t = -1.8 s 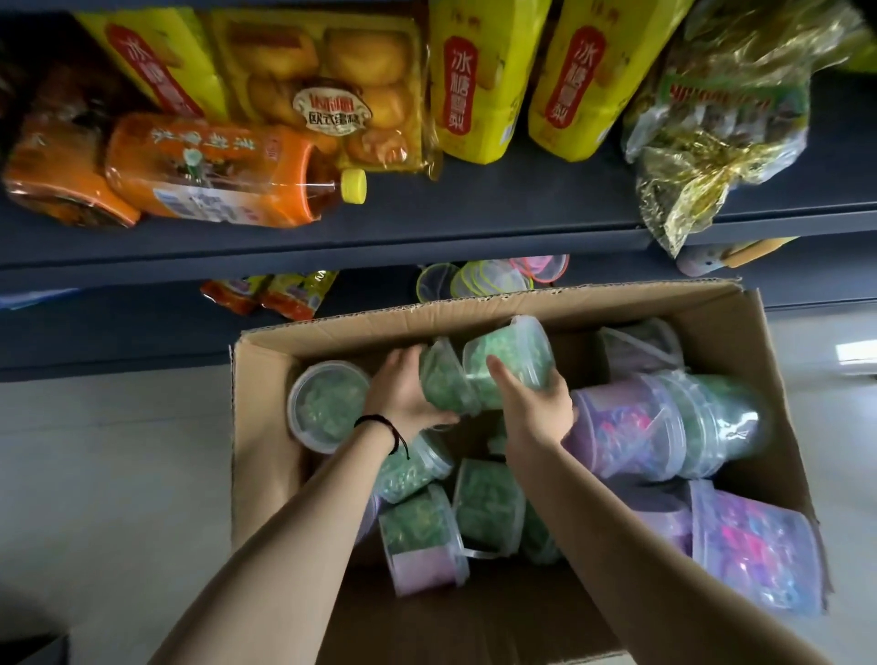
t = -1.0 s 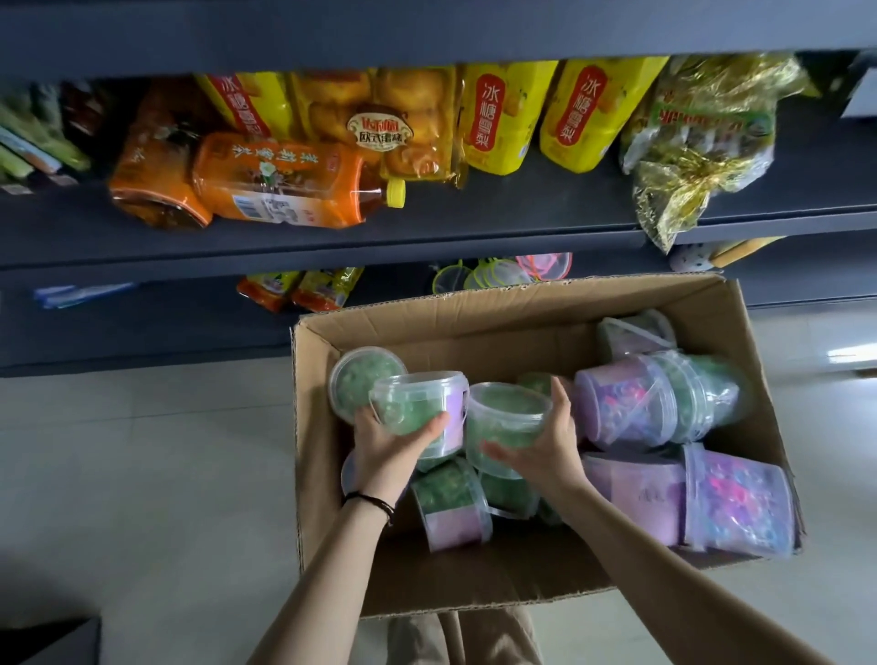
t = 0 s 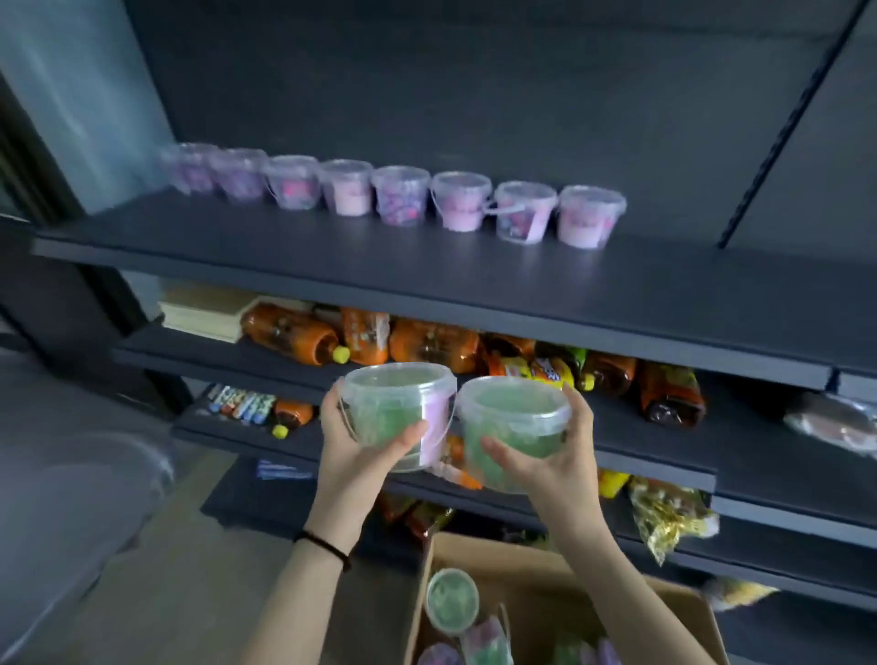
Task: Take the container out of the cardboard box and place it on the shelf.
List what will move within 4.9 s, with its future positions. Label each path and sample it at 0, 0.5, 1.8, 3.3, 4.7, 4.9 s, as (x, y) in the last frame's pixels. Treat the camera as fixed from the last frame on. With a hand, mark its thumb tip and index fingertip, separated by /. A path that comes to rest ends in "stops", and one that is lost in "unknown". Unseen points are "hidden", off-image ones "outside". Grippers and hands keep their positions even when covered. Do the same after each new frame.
green pod tub: (399, 414) (127, 247) (156, 179) hidden hidden hidden
green pod tub: (513, 431) (275, 275) (220, 190) hidden hidden hidden
green pod tub: (451, 601) (451, 601) (451, 601) (451, 601) (472, 597) (473, 598)
green pod tub: (486, 642) (486, 642) (486, 642) (486, 642) (515, 624) (518, 624)
left hand: (423, 432)/(362, 373) (166, 274)/(91, 219) (177, 198)/(139, 172) (448, 497)/(440, 472) (485, 636)/(449, 583) (485, 642)/(451, 576)
right hand: (482, 444)/(557, 382) (219, 276)/(321, 227) (191, 204)/(229, 168) (511, 553)/(545, 536) (499, 621)/(545, 623) (506, 623)/(548, 622)

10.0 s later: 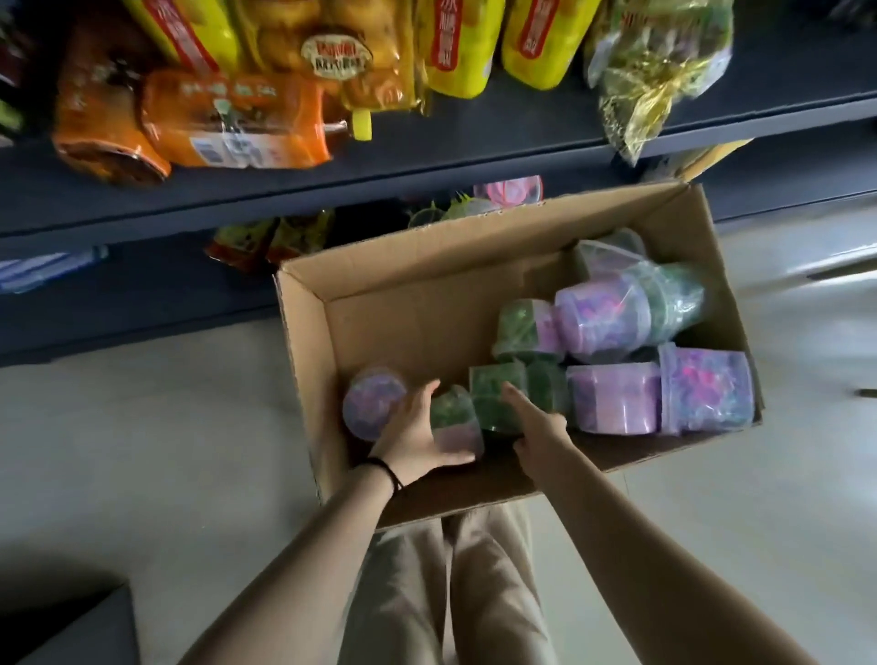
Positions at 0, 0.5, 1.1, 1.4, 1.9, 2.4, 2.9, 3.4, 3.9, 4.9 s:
green pod tub: (455, 424) (455, 418) (402, 370) (399, 373) (339, 266) hidden hidden hidden hidden hidden
green pod tub: (496, 395) (494, 394) (479, 390) (473, 383) (563, 238) hidden hidden hidden hidden hidden
left hand: (473, 456)/(437, 381) (463, 451)/(444, 367) (425, 413)/(372, 336) (427, 413)/(371, 345) (424, 332)/(290, 231) unknown
right hand: (498, 382)/(531, 412) (491, 367)/(500, 397) (465, 395)/(506, 360) (444, 383)/(506, 362) (534, 267)/(623, 158) unknown

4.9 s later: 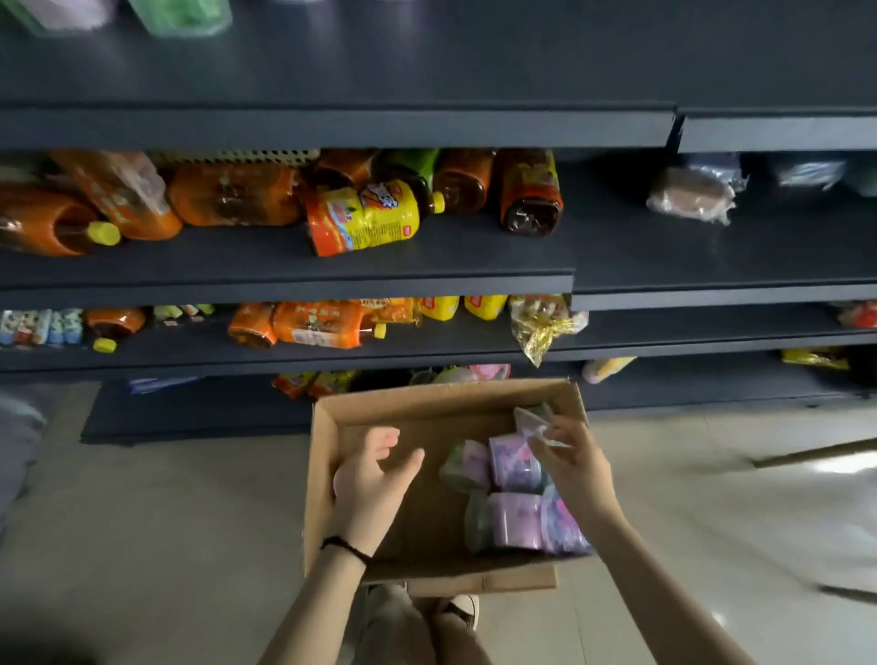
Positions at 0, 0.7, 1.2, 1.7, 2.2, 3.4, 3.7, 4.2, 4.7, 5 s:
green pod tub: (467, 465) (467, 465) (462, 456) (428, 467) (428, 441) (297, 270) (92, 90) outside outside outside
purple pod tub: (515, 461) (515, 461) (502, 455) (484, 450) (476, 443) (470, 227) (354, 58) outside outside outside
left hand: (422, 453)/(402, 434) (466, 464)/(433, 455) (482, 475)/(456, 461) (439, 479)/(420, 450) (439, 446)/(401, 449) (334, 298)/(264, 229) (135, 125)/(26, 19) outside outside outside
right hand: (528, 444)/(545, 429) (507, 439)/(556, 458) (484, 455)/(530, 437) (469, 451)/(512, 430) (462, 448)/(500, 420) (440, 289)/(517, 167) (292, 141)/outside (306, 26)/outside outside outside

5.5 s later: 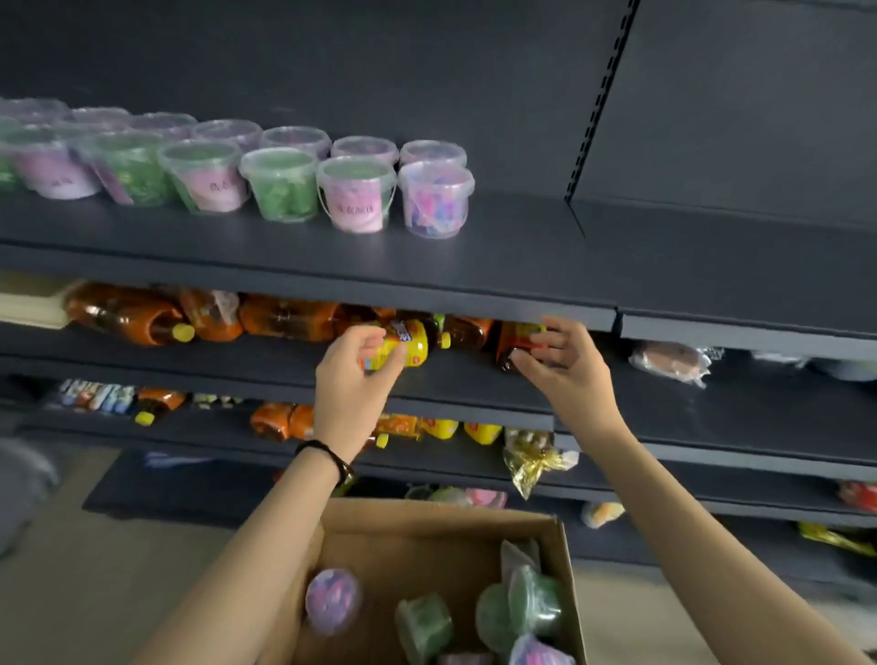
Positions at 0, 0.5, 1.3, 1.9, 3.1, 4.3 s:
green pod tub: (425, 625) (425, 625) (428, 615) (438, 604) (355, 460) outside
green pod tub: (536, 601) (536, 601) (518, 586) (507, 587) (450, 464) outside
left hand: (403, 347)/(389, 334) (447, 593)/(418, 577) (443, 631)/(406, 598) (449, 594)/(409, 585) (378, 488)/(323, 424) outside
right hand: (513, 354)/(539, 321) (521, 590)/(525, 550) (501, 601)/(526, 548) (492, 598)/(525, 552) (425, 478)/(472, 427) outside

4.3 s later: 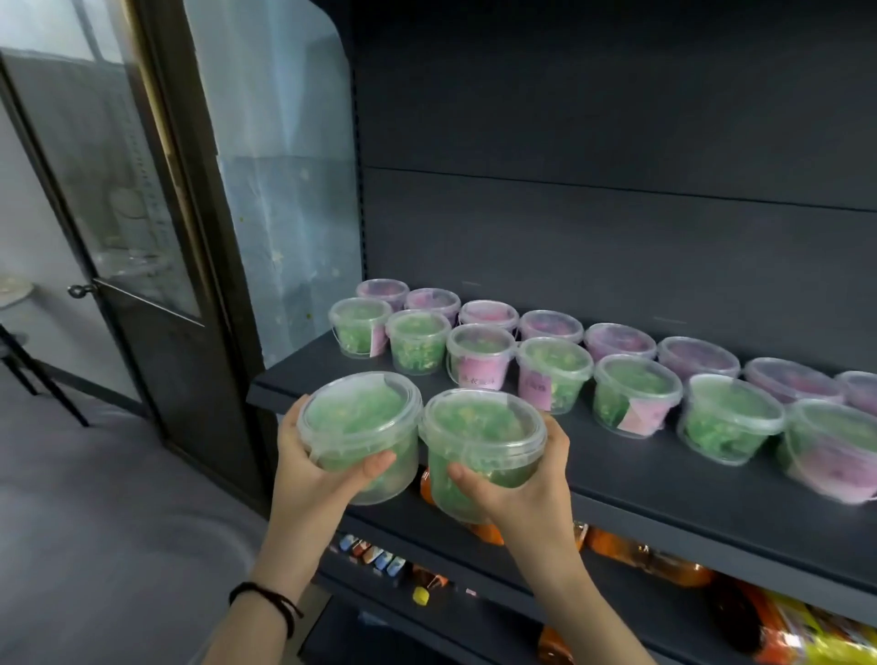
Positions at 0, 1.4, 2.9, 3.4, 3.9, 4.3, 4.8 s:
green pod tub: (360, 435) (300, 336) hidden hidden hidden hidden hidden
green pod tub: (481, 451) (373, 359) hidden hidden hidden hidden hidden
left hand: (391, 464)/(325, 392) (325, 366)/(295, 341) outside outside outside outside outside
right hand: (445, 476)/(517, 405) (375, 396)/(443, 359) outside outside outside outside outside

